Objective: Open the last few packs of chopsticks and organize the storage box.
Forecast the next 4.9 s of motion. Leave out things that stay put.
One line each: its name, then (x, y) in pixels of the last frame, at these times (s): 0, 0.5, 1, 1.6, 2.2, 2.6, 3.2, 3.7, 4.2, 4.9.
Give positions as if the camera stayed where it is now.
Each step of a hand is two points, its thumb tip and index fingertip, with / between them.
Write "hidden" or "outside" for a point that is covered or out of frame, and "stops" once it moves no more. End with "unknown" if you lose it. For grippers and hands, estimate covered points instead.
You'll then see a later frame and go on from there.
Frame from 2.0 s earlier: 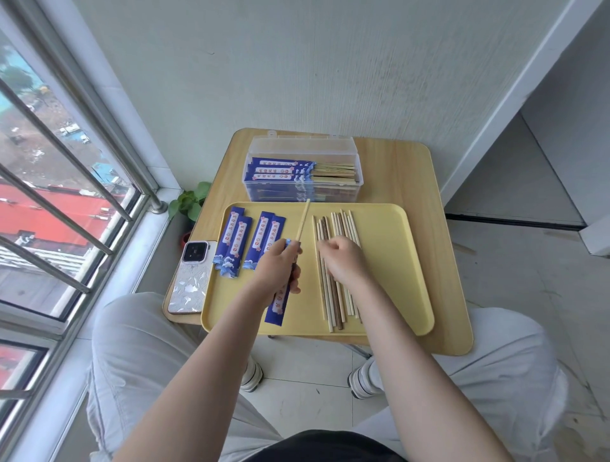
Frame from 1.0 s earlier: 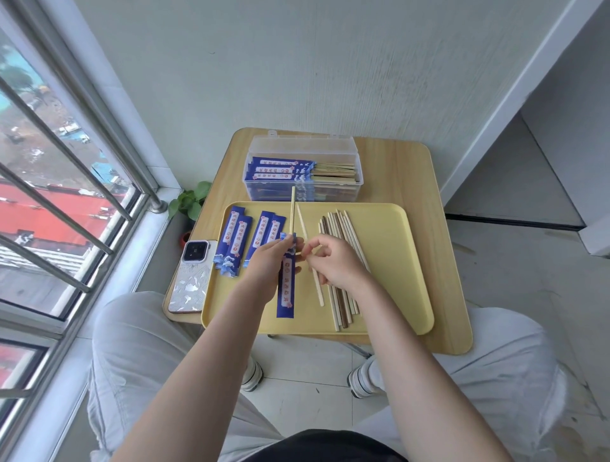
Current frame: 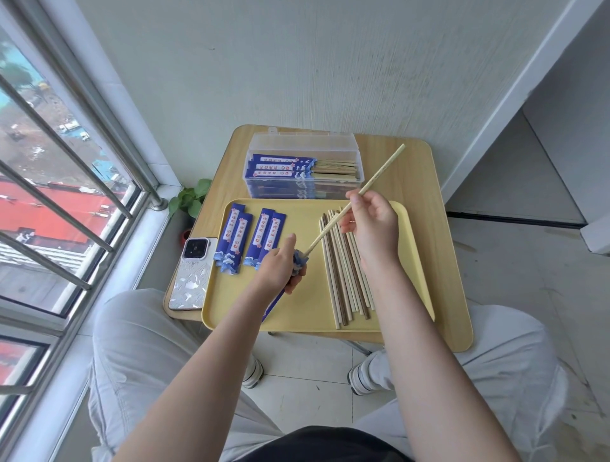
blue paper chopstick sleeve: (283, 286) (288, 285) (283, 291) (290, 289) (303, 266) (291, 259) (285, 253) (283, 274) (285, 280) (279, 288)
pale wooden chopstick: (308, 251) (312, 257) (297, 249) (293, 251) (300, 223) (277, 222) (270, 220) (294, 237) (313, 254) (296, 249)
pale wooden chopstick: (355, 199) (319, 241) (302, 250) (298, 251) (305, 223) (281, 221) (273, 219) (299, 237) (312, 250) (299, 250)
pale wooden chopstick: hidden hidden hidden (335, 265) (317, 253) (301, 251) (300, 223) (365, 211) (377, 207) (370, 215)
left hand: (295, 233)/(304, 271) (304, 236)/(310, 271) (302, 246)/(301, 257) (299, 257)/(292, 258) (305, 238)/(312, 241) (287, 233)/(293, 232) (280, 228)/(279, 227) (295, 247)/(298, 247) (303, 252)/(310, 259) (291, 249)/(297, 254)
right hand: (353, 197)/(347, 201) (333, 211)/(356, 191) (344, 217)/(339, 219) (334, 266)/(335, 262) (315, 244)/(313, 248) (310, 260)/(303, 270) (333, 222)/(333, 219) (377, 208)/(363, 210) (393, 197)/(378, 200) (383, 202)/(368, 206)

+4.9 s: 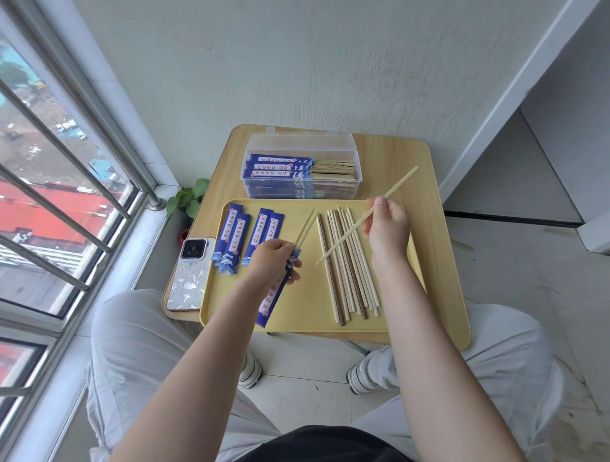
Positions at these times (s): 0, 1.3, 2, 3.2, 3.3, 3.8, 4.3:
blue paper chopstick sleeve: (277, 288) (283, 160) stops
pale wooden chopstick: (295, 250) (312, 158) (314, 160) hidden hidden hidden hidden
pale wooden chopstick: (297, 251) (312, 161) (314, 162) hidden hidden hidden hidden
pale wooden chopstick: (368, 215) (342, 263) (342, 263) hidden hidden hidden hidden
blue paper chopstick sleeve: (271, 235) (271, 235) (271, 235) (297, 231) (301, 231) (309, 245) (290, 264)
left hand: (289, 249)/(295, 254) (298, 188)/(292, 156) (276, 201)/(273, 195) (292, 233)/(293, 237) (289, 234)/(287, 246) (316, 247)/(313, 244) (305, 255)/(298, 251)
right hand: (381, 202)/(366, 206) (354, 154)/(346, 161) (327, 186)/(316, 185) (313, 244)/(315, 232) (321, 242)/(320, 227) (325, 237)/(325, 231) (340, 254)/(346, 250)

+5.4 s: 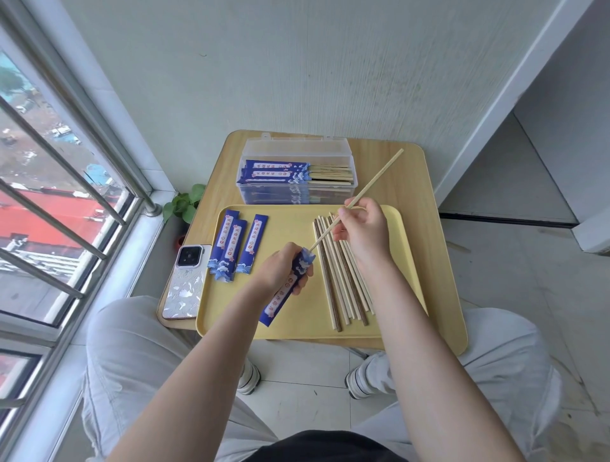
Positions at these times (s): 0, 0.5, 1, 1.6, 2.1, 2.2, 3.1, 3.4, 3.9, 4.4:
blue paper chopstick sleeve: (286, 288) (290, 279) (287, 293) (289, 292) (288, 293) (287, 293) (285, 265) (301, 276) (275, 284) (267, 284)
pale wooden chopstick: (356, 199) (319, 243) (293, 263) (295, 266) (295, 267) (295, 267) (273, 243) (281, 245) (294, 257) (305, 268)
pale wooden chopstick: hidden hidden hidden (316, 275) (316, 276) (317, 276) (288, 226) (303, 234) (361, 228) (361, 226)
left hand: (299, 248)/(309, 275) (300, 246)/(311, 269) (290, 267)/(299, 268) (294, 267)/(300, 267) (293, 269)/(299, 266) (293, 268)/(299, 266) (291, 221)/(294, 226) (308, 231)/(310, 238) (310, 271)/(289, 276) (306, 278)/(289, 281)
right hand: (342, 211)/(346, 207) (340, 209)/(328, 223) (338, 269)/(339, 267) (337, 264)/(341, 264) (308, 274)/(319, 275) (308, 277)/(322, 276) (321, 249)/(323, 249) (316, 234)/(314, 236) (376, 222)/(367, 222) (372, 216)/(364, 218)

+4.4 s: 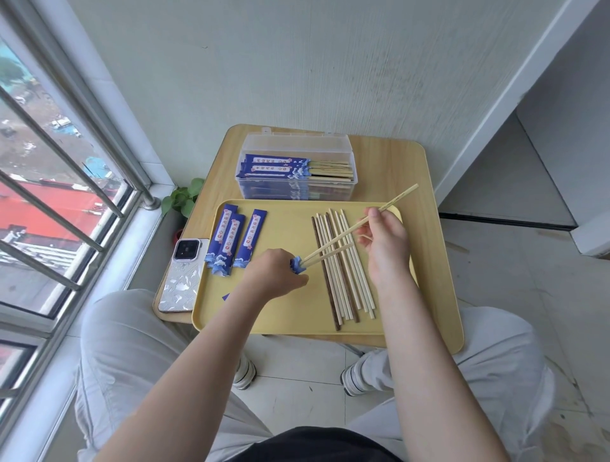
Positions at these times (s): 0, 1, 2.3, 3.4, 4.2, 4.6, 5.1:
blue paper chopstick sleeve: (264, 279) (271, 240) (276, 160) stops
pale wooden chopstick: (303, 264) (305, 231) (309, 161) hidden hidden hidden hidden
pale wooden chopstick: (360, 223) (305, 228) (309, 158) hidden hidden hidden hidden
blue paper chopstick sleeve: (251, 238) (251, 238) (251, 238) (278, 233) (299, 245) (286, 273) (295, 271)
left hand: (303, 273)/(287, 276) (318, 244)/(301, 223) (286, 188)/(272, 155) (288, 239)/(290, 240) (305, 249)/(309, 237) (299, 258)/(295, 263) (302, 252)/(302, 258)
right hand: (372, 213)/(363, 215) (351, 212)/(347, 206) (347, 160)/(334, 157) (296, 241)/(297, 246) (319, 247)/(315, 237) (340, 257)/(341, 263) (324, 263)/(330, 252)

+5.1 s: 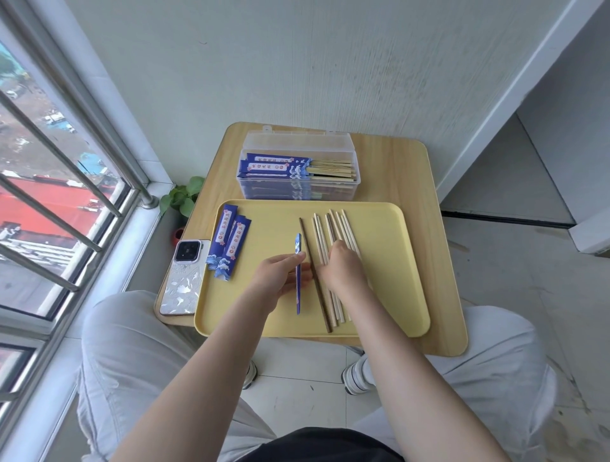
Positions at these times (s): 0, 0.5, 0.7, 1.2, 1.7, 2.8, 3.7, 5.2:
blue paper chopstick sleeve: (298, 273) (296, 276) (298, 274) (287, 280) (287, 279) (288, 286) (283, 261) (296, 152)
tan wooden chopstick: (338, 264) (339, 266) (322, 271) (344, 202) (369, 199) (300, 248) (292, 246) (329, 156)
pale wooden chopstick: hidden hidden hidden hidden hidden (348, 266) (350, 184) (329, 152)
left hand: (306, 253)/(305, 259) (305, 255)/(305, 261) (305, 255)/(306, 260) (299, 266)/(295, 260) (314, 267)/(299, 272) (308, 262)/(302, 268) (302, 258)/(292, 265) (286, 184)/(261, 149)
right hand: (327, 264)/(333, 253) (323, 270)/(328, 270) (316, 271)/(327, 270) (343, 220)/(338, 216) (365, 197)/(352, 212) (338, 269)/(345, 271) (360, 170)/(358, 178) (379, 156)/(379, 153)

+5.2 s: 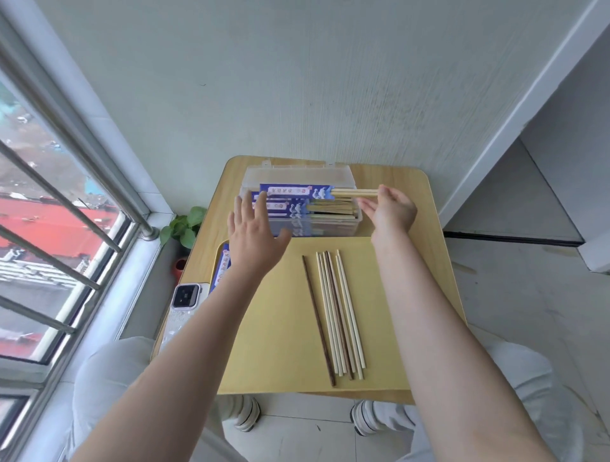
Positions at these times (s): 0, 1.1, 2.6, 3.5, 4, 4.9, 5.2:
blue paper chopstick sleeve: (295, 191) (288, 196) (278, 199) stops
tan wooden chopstick: (329, 194) (317, 197) (311, 198) hidden hidden hidden hidden
pale wooden chopstick: (329, 191) (317, 194) (311, 196) hidden hidden hidden hidden
blue paper chopstick sleeve: hidden hidden (235, 280) (280, 280) (258, 277) (288, 286) (299, 295)
dark brown chopstick: (318, 319) (318, 319) (314, 318) (326, 284) (347, 282) (340, 289) (349, 290)
left hand: (286, 226)/(260, 191) (284, 205)/(271, 191) (242, 283)/(237, 272) (276, 268)/(288, 270) (251, 270)/(253, 266) (291, 278)/(295, 282) (295, 281)/(284, 295)
right hand: (380, 194)/(380, 191) (314, 206)/(314, 193) (310, 292)/(315, 294) (318, 269)/(312, 271) (335, 271)/(325, 275) (308, 285)/(314, 277) (328, 281)/(326, 284)

